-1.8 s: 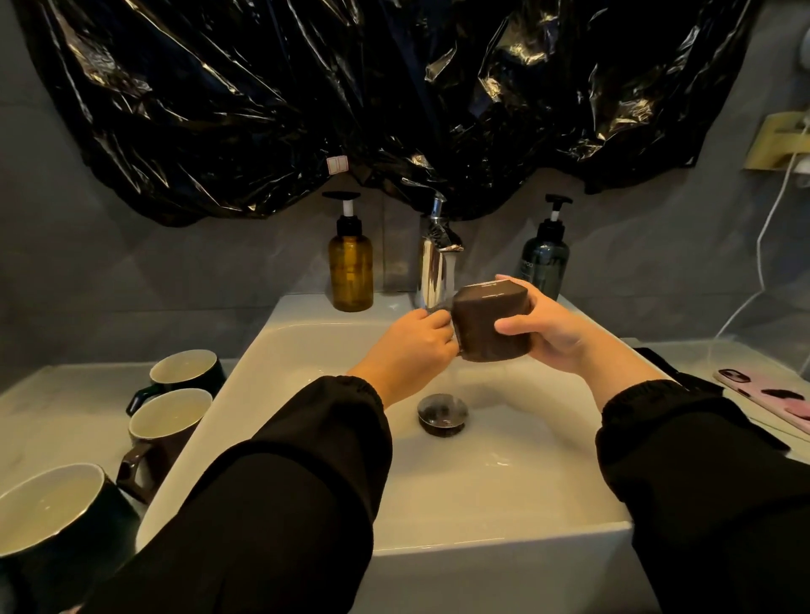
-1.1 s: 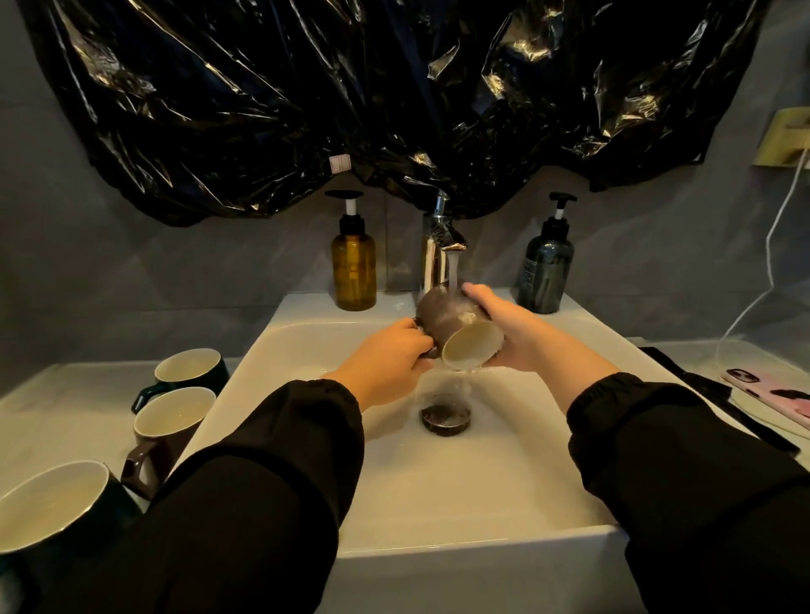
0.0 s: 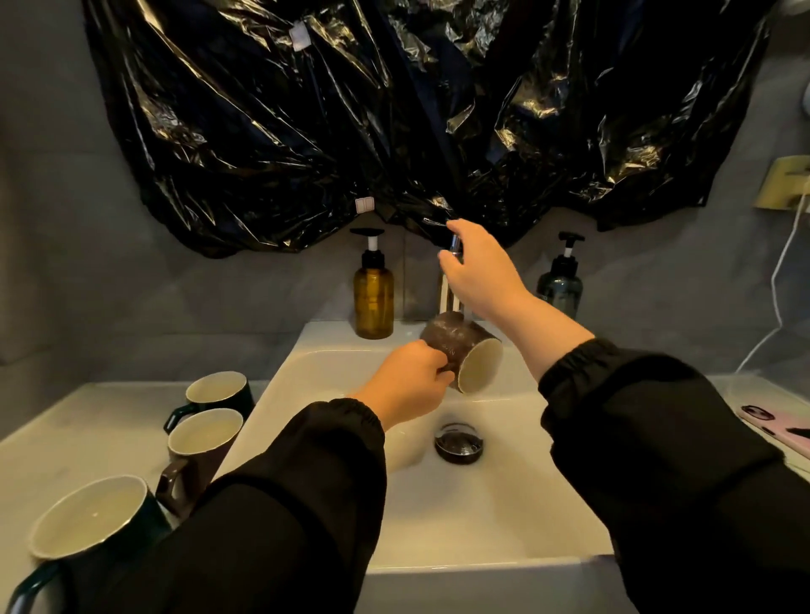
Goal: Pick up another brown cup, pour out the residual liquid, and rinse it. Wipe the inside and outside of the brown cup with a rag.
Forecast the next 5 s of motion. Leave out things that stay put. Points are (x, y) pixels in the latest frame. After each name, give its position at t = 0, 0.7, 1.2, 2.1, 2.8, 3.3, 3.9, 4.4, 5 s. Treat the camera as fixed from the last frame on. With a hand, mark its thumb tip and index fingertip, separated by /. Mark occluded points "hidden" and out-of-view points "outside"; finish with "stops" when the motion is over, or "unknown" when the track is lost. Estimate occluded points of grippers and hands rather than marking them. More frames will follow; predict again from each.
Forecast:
brown ceramic mug: (461, 352) (419, 355) (391, 381) outside (362, 347) (459, 376) (458, 383) (462, 376) (447, 355)
pink patterned rag: hidden hidden hidden outside (476, 377) (498, 360) (460, 348) (466, 336) (464, 334)
left hand: (450, 364)/(439, 380) (395, 386)/(400, 368) (377, 377)/(370, 399) outside (311, 320)/(320, 342) (429, 343)/(436, 360) (436, 341)/(450, 350) (444, 330)/(455, 351) (417, 323)/(431, 334)
right hand: (441, 246)/(447, 218) (417, 275)/(418, 231) (438, 340)/(437, 292) outside (464, 383)/(467, 365) (498, 344)/(491, 336) (452, 354)/(454, 347) (466, 338)/(462, 334) (465, 351)/(457, 330)

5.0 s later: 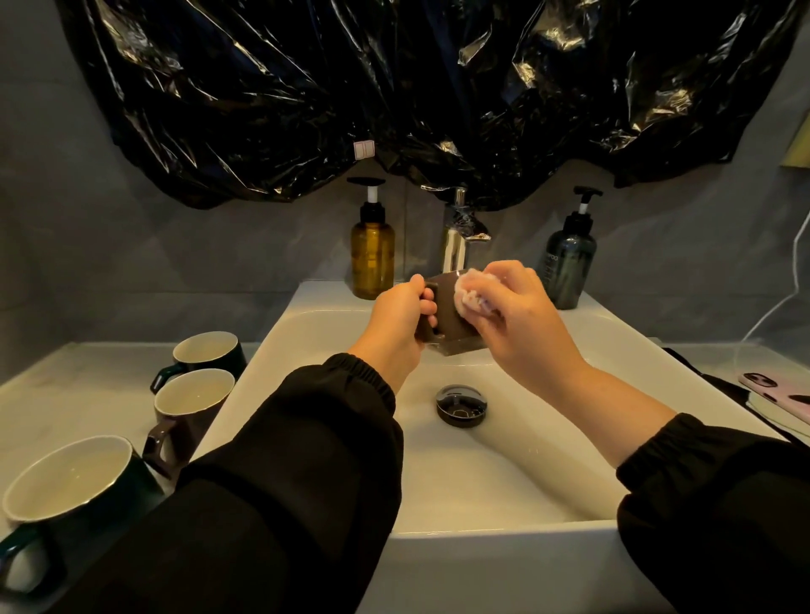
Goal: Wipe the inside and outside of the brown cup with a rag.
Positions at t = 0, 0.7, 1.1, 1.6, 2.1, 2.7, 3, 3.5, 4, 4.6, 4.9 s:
brown ceramic mug: (453, 314) (454, 298) (463, 328) (472, 319) (491, 309) (473, 322) (488, 312) (452, 297) (445, 308) (441, 306) (439, 305)
pink patterned rag: (472, 292) (483, 292) (468, 295) (490, 278) (535, 359) (478, 274) (531, 347) (529, 288) (551, 311) (539, 280) (526, 292)
left hand: (421, 280)/(437, 291) (407, 283)/(423, 289) (430, 292)/(445, 304) (429, 288)/(445, 300) (427, 289)/(442, 297) (432, 290)/(447, 299) (427, 286)/(443, 297) (393, 288)/(410, 291) (390, 295)/(408, 297) (384, 293)/(399, 295) (383, 293)/(399, 294)
right hand: (473, 310)/(465, 288) (492, 300)/(478, 301) (475, 297)/(468, 299) (487, 285)/(478, 275) (511, 306)/(513, 318) (473, 273)/(464, 267) (515, 272)/(499, 284) (516, 292)/(510, 283) (518, 311)/(515, 307) (529, 268)/(529, 286) (521, 286)/(541, 320)

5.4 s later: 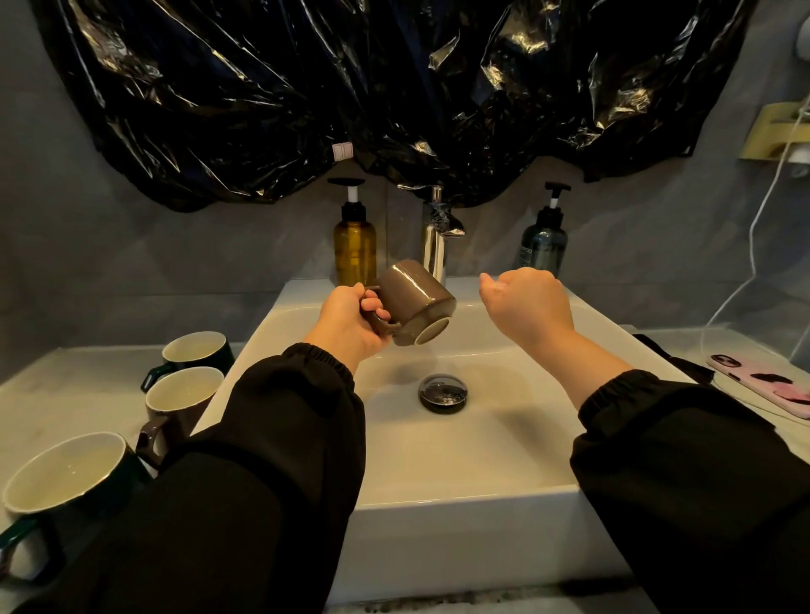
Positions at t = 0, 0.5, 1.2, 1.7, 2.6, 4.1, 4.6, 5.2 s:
brown ceramic mug: (415, 301) (423, 311) (436, 319) (447, 294) (402, 285) (405, 278) (395, 281) (412, 273)
pink patterned rag: (496, 280) (500, 312) (434, 267) (485, 295) (428, 275) (457, 311) (437, 294) (460, 306)
left hand: (364, 290)/(382, 291) (378, 291)/(392, 296) (403, 285)/(418, 288) (388, 281)/(400, 286) (370, 298)/(371, 287) (365, 292)/(370, 283) (358, 291)/(363, 284) (366, 288)/(369, 283)
right hand: (487, 272)/(510, 310) (496, 274)/(494, 309) (430, 289)/(421, 286) (476, 264)/(462, 292) (432, 304)/(425, 300) (453, 280)/(451, 270) (435, 269)/(434, 265) (474, 272)/(465, 258)

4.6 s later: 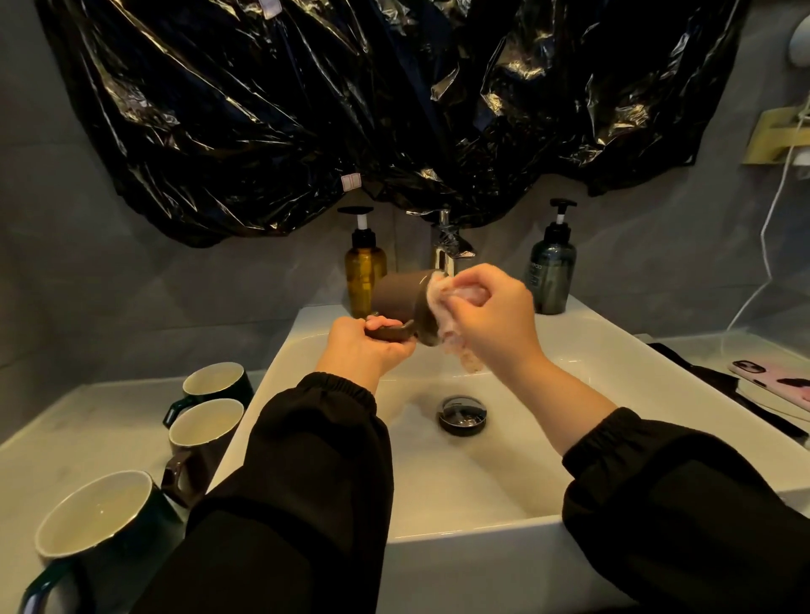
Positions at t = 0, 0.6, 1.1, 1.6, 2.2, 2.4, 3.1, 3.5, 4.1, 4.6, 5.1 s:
brown ceramic mug: (409, 305) (425, 296) (455, 313) (473, 328) (489, 338) (473, 346) (433, 322) (442, 324) (457, 334) (444, 316) (451, 307)
pink patterned rag: (452, 317) (474, 326) (500, 342) (502, 395) (517, 396) (509, 398) (489, 358) (467, 294) (459, 283) (484, 354) (490, 362)
left hand: (373, 317)/(378, 311) (381, 314)/(384, 309) (396, 301)/(407, 307) (416, 296)/(416, 324) (451, 300)/(431, 320) (470, 309)/(445, 331) (435, 302)/(415, 299) (429, 294)/(436, 310) (446, 292)/(453, 298) (434, 286)/(446, 309) (447, 281)/(445, 290)
right hand: (448, 292)/(447, 288) (486, 292)/(476, 279) (485, 284)/(481, 280) (512, 266)/(502, 318) (494, 306)/(496, 330) (478, 304)/(476, 327) (481, 308)/(481, 306) (465, 281)/(443, 281) (451, 283)/(442, 272) (472, 275)/(452, 263) (476, 255)/(443, 268)

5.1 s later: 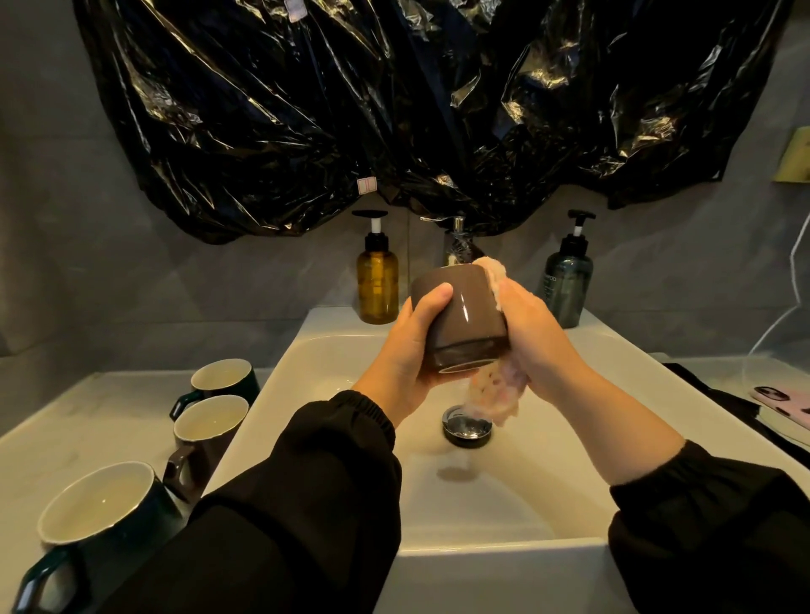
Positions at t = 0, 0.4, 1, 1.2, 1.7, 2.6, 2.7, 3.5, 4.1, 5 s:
brown ceramic mug: (461, 317) (430, 327) (431, 332) (429, 312) (436, 318) (461, 336) (458, 335) (458, 308) (468, 332) (423, 312)
pink patterned rag: (497, 375) (496, 358) (463, 324) (508, 385) (456, 295) (472, 293) (470, 302) (507, 361) (515, 346) (502, 342)
left hand: (457, 290)/(455, 298) (416, 291)/(422, 320) (418, 290)/(441, 324) (406, 277)/(433, 311) (427, 283)/(454, 309) (468, 293)/(468, 323) (457, 295)/(469, 327) (440, 280)/(454, 300) (478, 311)/(457, 316) (419, 286)/(419, 306)
right hand: (488, 265)/(454, 277) (494, 295)/(480, 290) (456, 320)/(448, 315) (491, 317)/(480, 318) (455, 304)/(435, 270) (467, 274)/(459, 260) (464, 291)/(457, 271) (483, 265)/(456, 283) (513, 284)/(494, 306) (510, 297)/(497, 259)

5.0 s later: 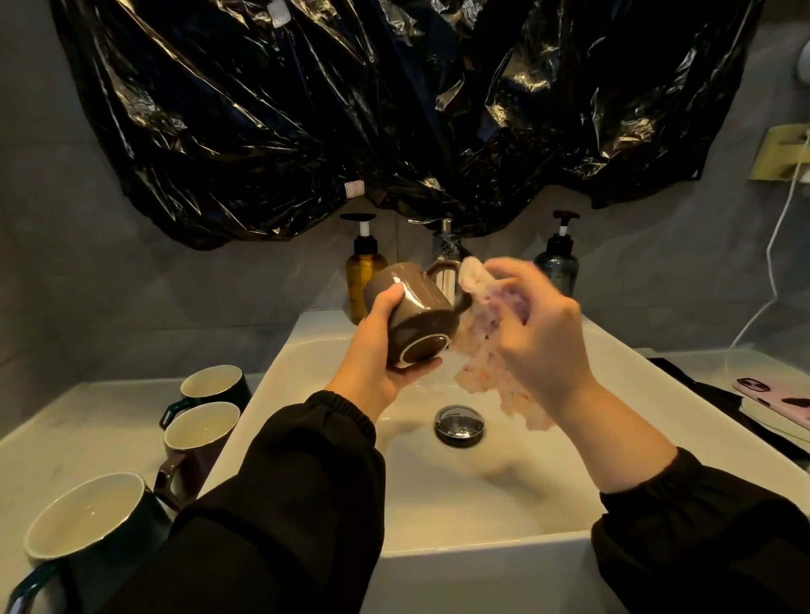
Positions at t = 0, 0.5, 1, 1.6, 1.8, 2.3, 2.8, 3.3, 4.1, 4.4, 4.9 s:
brown ceramic mug: (413, 314) (420, 329) (406, 315) (449, 325) (437, 317) (424, 340) (416, 316) (455, 321) (429, 320) (437, 314) (460, 360)
pink patterned rag: (491, 342) (472, 377) (514, 351) (500, 367) (494, 373) (422, 314) (484, 369) (508, 356) (488, 341) (508, 360) (522, 395)
left hand: (408, 288)/(409, 308) (429, 301)/(410, 313) (397, 288)/(397, 310) (434, 301)/(448, 325) (421, 293)/(440, 316) (427, 308)/(440, 331) (400, 286)/(430, 311) (461, 307)/(440, 286) (418, 290)/(430, 312) (426, 291)/(433, 305) (452, 323)/(463, 351)
right hand: (497, 297)/(484, 260) (461, 318)/(441, 296) (516, 296)/(507, 278) (477, 308)/(467, 313) (476, 327)/(461, 326) (439, 335)/(422, 328) (467, 326)/(449, 324) (516, 282)/(497, 278) (484, 304)/(469, 295) (510, 293)/(501, 281) (489, 358)/(479, 349)

